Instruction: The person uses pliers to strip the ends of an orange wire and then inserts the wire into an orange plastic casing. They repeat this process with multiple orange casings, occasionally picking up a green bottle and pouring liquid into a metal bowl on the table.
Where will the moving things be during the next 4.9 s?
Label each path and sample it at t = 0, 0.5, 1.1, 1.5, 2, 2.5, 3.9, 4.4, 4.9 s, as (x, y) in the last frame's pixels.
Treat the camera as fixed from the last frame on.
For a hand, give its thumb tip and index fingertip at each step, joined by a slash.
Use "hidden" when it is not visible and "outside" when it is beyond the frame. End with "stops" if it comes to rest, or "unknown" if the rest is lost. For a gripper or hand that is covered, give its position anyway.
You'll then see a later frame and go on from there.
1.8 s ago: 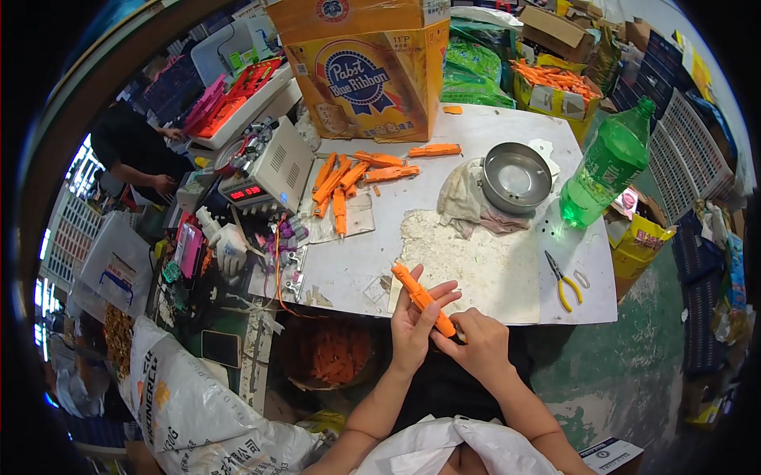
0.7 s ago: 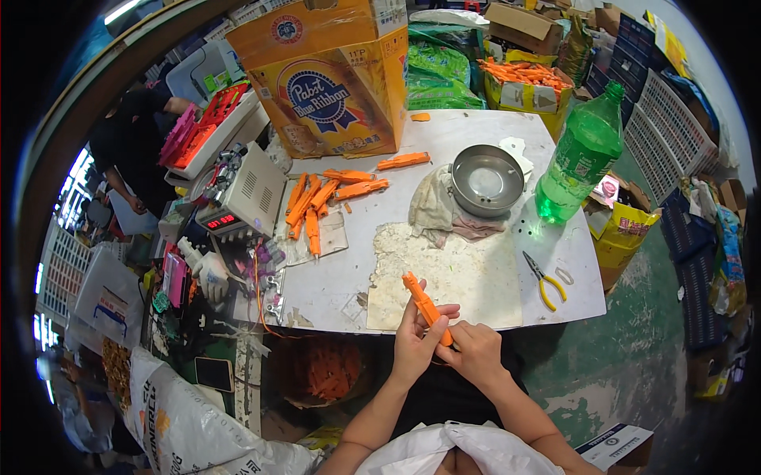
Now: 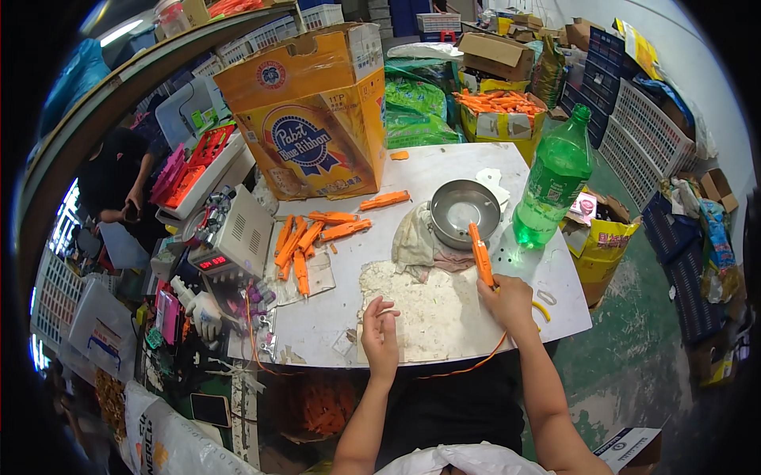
green plastic bottle: (553, 180) (553, 180) (553, 180) (553, 180) (553, 180) (553, 180) (555, 235) (542, 256) (538, 257)
orange wire with yellow plug: (493, 297) (492, 295) (491, 290) (455, 338) (507, 400) stops
orange plastic casing: (480, 255) (480, 256) (479, 253) (428, 300) (381, 320) (389, 300) (380, 312) stops
left hand: (390, 315)/(381, 298) (393, 316)/(395, 306) (395, 315)/(398, 307) (408, 317)/(404, 298) (394, 320)/(378, 301) (395, 313)/(383, 294) (575, 251)/(548, 245) (557, 266)/(545, 267) (553, 265)/(544, 267)
right hand: (480, 283)/(491, 290) (480, 283)/(490, 290) (478, 281)/(488, 287) (435, 332)/(445, 326) (523, 392)/(527, 375) (561, 220)/(592, 199) (564, 268)/(578, 207) (550, 282)/(558, 229) (547, 282)/(555, 228)

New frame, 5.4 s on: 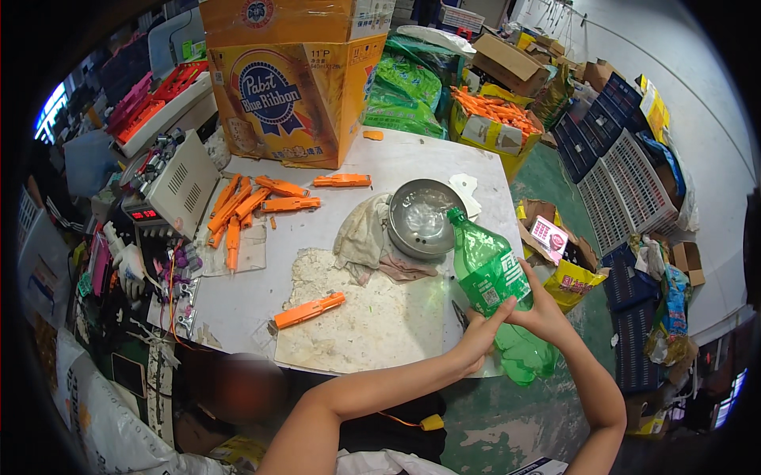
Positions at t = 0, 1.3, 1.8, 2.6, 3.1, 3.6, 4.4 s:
green plastic bottle: (497, 290) (555, 218) (544, 226) stops
orange wire with yellow plug: (432, 423) (432, 423) (432, 423) (420, 422) (406, 420) (377, 388) (383, 381)
orange plastic casing: (309, 310) (309, 310) (313, 309) (320, 307) (357, 352) (353, 332) (357, 333)
left hand: (511, 302)/(501, 296) (542, 260)/(526, 194) (394, 293)/(392, 252) (323, 321)/(326, 300) (362, 362)/(360, 330) (364, 346)/(353, 317) (370, 349)/(349, 317)

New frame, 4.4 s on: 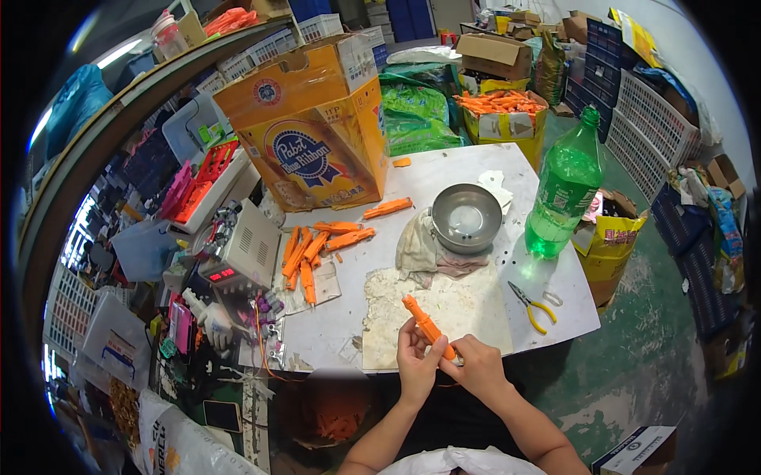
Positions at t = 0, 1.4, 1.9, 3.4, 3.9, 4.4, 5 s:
orange wire with yellow plug: (458, 361) (495, 295) (494, 298) (458, 412) (448, 369) (458, 366) (496, 301)
orange plastic casing: (429, 328) (484, 258) (484, 259) hidden hidden hidden hidden
orange plastic casing: (308, 281) (308, 281) (308, 281) (325, 280) (422, 331) (428, 330) (485, 260)
left hand: (444, 339)/(421, 318) (434, 326)/(430, 314) (436, 327)/(435, 319) (320, 281)/(330, 268) (408, 334)/(417, 301) (443, 337)/(423, 301) outside/(164, 432)
right hand: (440, 360)/(455, 353) (483, 286)/(495, 295) (481, 286)/(493, 296) (460, 401)/(467, 394) (429, 364)/(444, 354) (439, 361)/(457, 355) (484, 291)/(496, 296)

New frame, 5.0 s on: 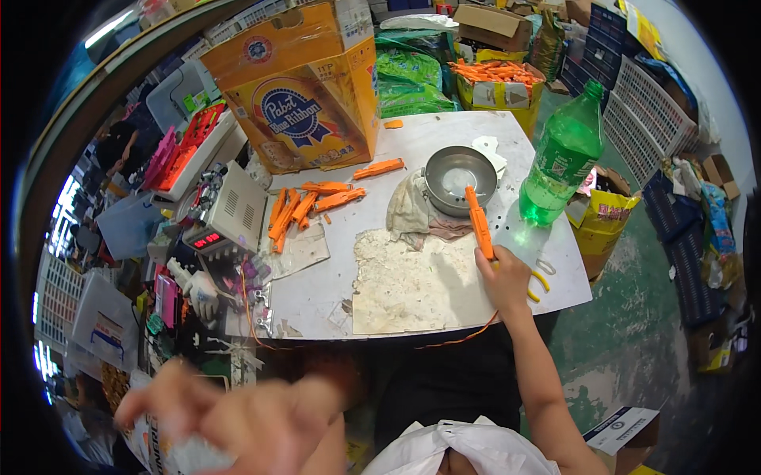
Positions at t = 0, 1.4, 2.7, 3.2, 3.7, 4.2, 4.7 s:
orange wire with yellow plug: (492, 264) (489, 264) (454, 296) (479, 273) (490, 262) (492, 255) (458, 333)
orange plastic casing: (340, 199) (340, 199) (419, 251) (461, 229) (477, 226) (478, 218) (463, 269)
orange plastic casing: (327, 188) (327, 188) (327, 188) (327, 188) (341, 180) (371, 269) (339, 365)
right hand: (477, 255)/(490, 260) (471, 250)/(469, 262) (427, 295)/(450, 288) (462, 264)/(475, 267) (478, 253)/(490, 263) (481, 240)/(480, 253) (456, 311)/(439, 317)

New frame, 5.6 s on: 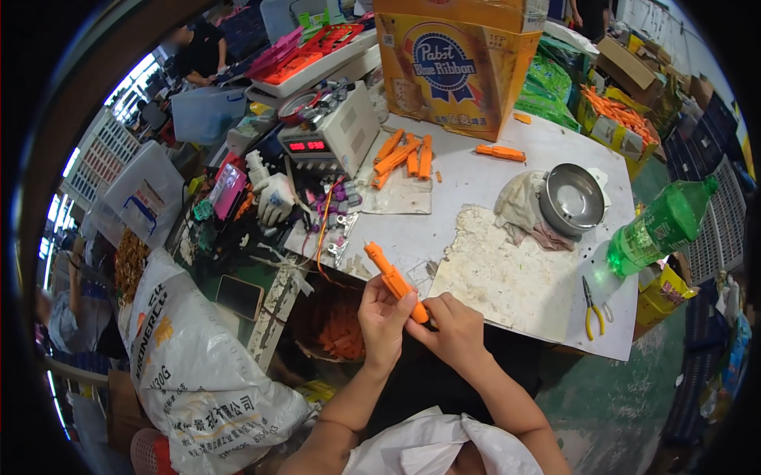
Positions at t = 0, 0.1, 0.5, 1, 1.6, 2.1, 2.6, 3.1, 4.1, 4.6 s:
orange wire with yellow plug: (429, 324) (431, 325) (516, 297) (568, 289) (560, 284) (562, 278) (566, 273) (476, 311) (566, 283) (560, 282)
orange plastic casing: (396, 283) (402, 283) (527, 242) (591, 247) (587, 246) (587, 245) (587, 243) hidden hidden hidden
orange plastic casing: (501, 152) (501, 152) (501, 152) (501, 156) (459, 237) (458, 265) (474, 322) (409, 272) (572, 245) (568, 247)
orange plastic casing: (426, 157) (426, 157) (426, 157) (426, 157) (426, 157) (426, 157) (426, 157) (426, 157) (415, 151) (439, 193)
left hand: (411, 296)/(395, 275) (414, 297)/(397, 276) (449, 235)/(441, 217) (495, 156)/(501, 149) (447, 248)/(438, 237) (454, 278)/(460, 260) (464, 336)/(479, 317) (423, 286)/(411, 257) (420, 166)/(419, 147) (441, 200)/(441, 185)
right hand: (411, 320)/(428, 310) (413, 320)/(430, 311) (501, 282)/(513, 288) (562, 274)/(566, 286) (555, 269)/(559, 281) (557, 263)/(560, 277) (560, 260)/(563, 272) (450, 304)/(464, 297) (561, 269)/(566, 283) (557, 270)/(560, 282)

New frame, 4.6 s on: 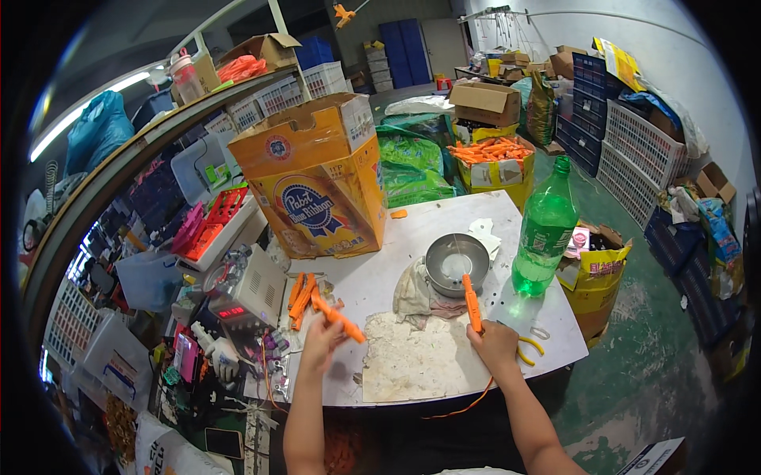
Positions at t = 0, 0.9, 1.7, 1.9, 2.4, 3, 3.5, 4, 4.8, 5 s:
orange wire with yellow plug: (480, 335) hidden (405, 404) (454, 354) (467, 343) (479, 332) (475, 333) (475, 340) (389, 410) (374, 408)
orange plastic casing: (338, 318) (351, 443) (367, 375) (433, 317) (474, 305) (467, 302) (465, 303) (451, 302) hidden hidden
orange plastic casing: (303, 298) (303, 298) (303, 298) (303, 298) (316, 286) (375, 409) (414, 406) (408, 416) (348, 393) (332, 390)
left hand: (342, 322)/(341, 309) outside/(373, 425) (387, 383)/(371, 358) (355, 336)/(340, 315) (316, 300)/(305, 284) (383, 424)/(382, 403) (421, 422)/(419, 400) (419, 431)/(416, 406) (360, 399)/(343, 386) (344, 395)/(331, 382)
right hand: (470, 328)/(481, 335) (365, 427)/(362, 420) (389, 403)/(402, 396) (439, 348)/(451, 348) (479, 327)/(488, 319) (471, 324)/(481, 330) (464, 325)/(475, 331) (461, 327)/(459, 339) (377, 418)/(381, 407) (358, 411)/(364, 402)

